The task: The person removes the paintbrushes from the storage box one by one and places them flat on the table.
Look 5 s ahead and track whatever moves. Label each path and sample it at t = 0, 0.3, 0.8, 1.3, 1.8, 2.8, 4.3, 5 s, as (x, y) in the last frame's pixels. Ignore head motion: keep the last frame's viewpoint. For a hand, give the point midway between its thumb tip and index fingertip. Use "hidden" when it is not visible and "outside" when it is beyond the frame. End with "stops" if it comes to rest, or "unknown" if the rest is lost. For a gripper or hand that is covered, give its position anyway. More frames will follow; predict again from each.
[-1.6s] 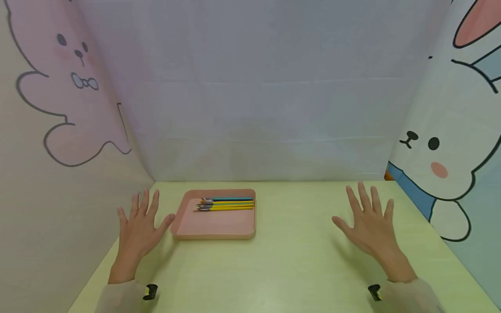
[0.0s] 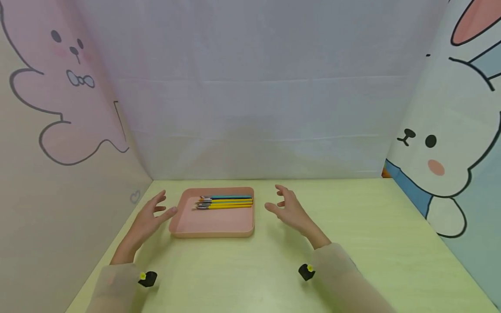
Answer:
pink plastic tray: (214, 213) (214, 213) (214, 213) (214, 213) (214, 213) (230, 217) (266, 226) (277, 228)
yellow paintbrush: (222, 207) (222, 207) (222, 207) (222, 207) (222, 207) (237, 211) (269, 219) (279, 220)
yellow paintbrush: (224, 204) (224, 204) (224, 204) (224, 204) (224, 204) (238, 209) (270, 216) (281, 219)
thin teal paintbrush: (225, 203) (225, 203) (225, 203) (225, 203) (225, 203) (239, 207) (271, 214) (281, 216)
left hand: (169, 199) (173, 204) (176, 212) (178, 217) (179, 219) (194, 224) (230, 233) (239, 236)
right hand: (270, 194) (261, 200) (252, 209) (251, 214) (251, 214) (269, 218) (306, 225) (316, 229)

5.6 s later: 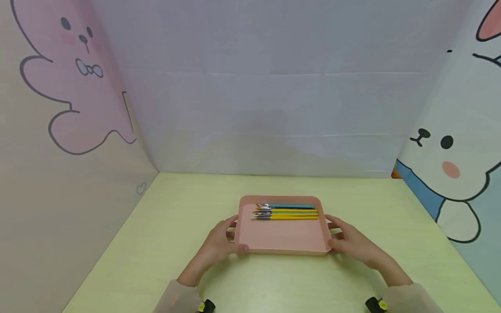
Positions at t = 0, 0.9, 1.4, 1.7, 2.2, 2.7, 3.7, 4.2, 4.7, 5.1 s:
yellow paintbrush: (285, 218) (285, 218) (285, 218) (285, 218) (284, 219) (286, 221) (286, 225) (291, 217) (310, 209) (345, 209)
right hand: (323, 227) (300, 211) (291, 213) (286, 215) (285, 219) (287, 223) (287, 224) (296, 217) (321, 210) (346, 210)

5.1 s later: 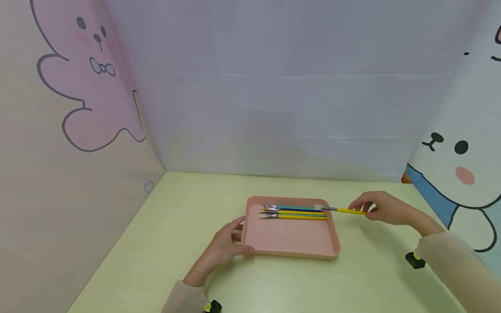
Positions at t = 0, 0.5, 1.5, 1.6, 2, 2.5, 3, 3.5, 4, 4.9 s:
yellow paintbrush: (354, 212) (368, 215) (368, 221) stops
right hand: (355, 213) (371, 216) (371, 222) (371, 222) (371, 223) (364, 215) (335, 202) (309, 203) (294, 213) (292, 220)

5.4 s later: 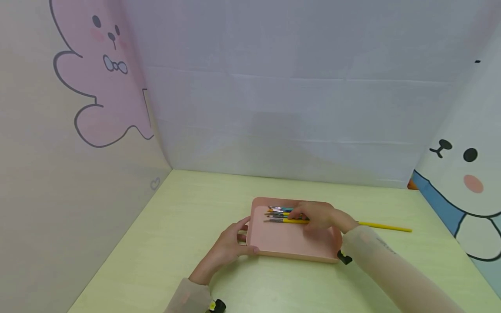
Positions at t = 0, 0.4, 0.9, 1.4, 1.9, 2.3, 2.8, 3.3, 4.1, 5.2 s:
yellow paintbrush: (297, 222) (297, 223) (296, 225) (297, 225) (300, 218) (311, 216) (334, 215) (356, 219) (371, 222) (373, 224)
right hand: (295, 224) (294, 225) (295, 224) (296, 224) (301, 218) (314, 216) (334, 217) (355, 221) (373, 225) (376, 227)

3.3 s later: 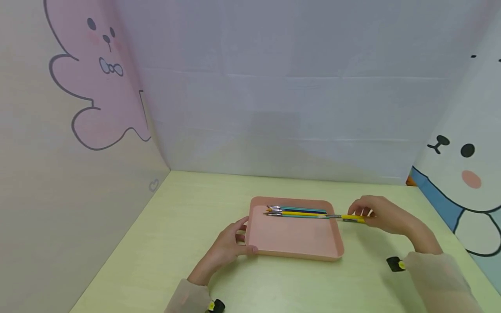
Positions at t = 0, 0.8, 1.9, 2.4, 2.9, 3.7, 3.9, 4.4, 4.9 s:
yellow paintbrush: (355, 217) (370, 219) (371, 222) (370, 220) (369, 219) (369, 219) (369, 219) (373, 222) (373, 222)
right hand: (353, 219) (371, 222) (375, 224) (373, 226) (373, 226) (375, 225) (373, 224) (365, 216) (350, 212)

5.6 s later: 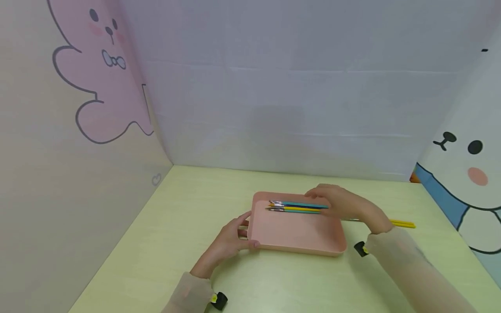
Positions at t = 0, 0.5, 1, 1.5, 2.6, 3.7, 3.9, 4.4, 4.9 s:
thin teal paintbrush: (300, 212) (300, 212) (300, 212) (300, 213) (301, 218) (306, 210) (315, 207) (337, 208) (360, 215)
right hand: (311, 206) (299, 211) (297, 216) (297, 217) (300, 217) (306, 210) (313, 208) (336, 210) (358, 217)

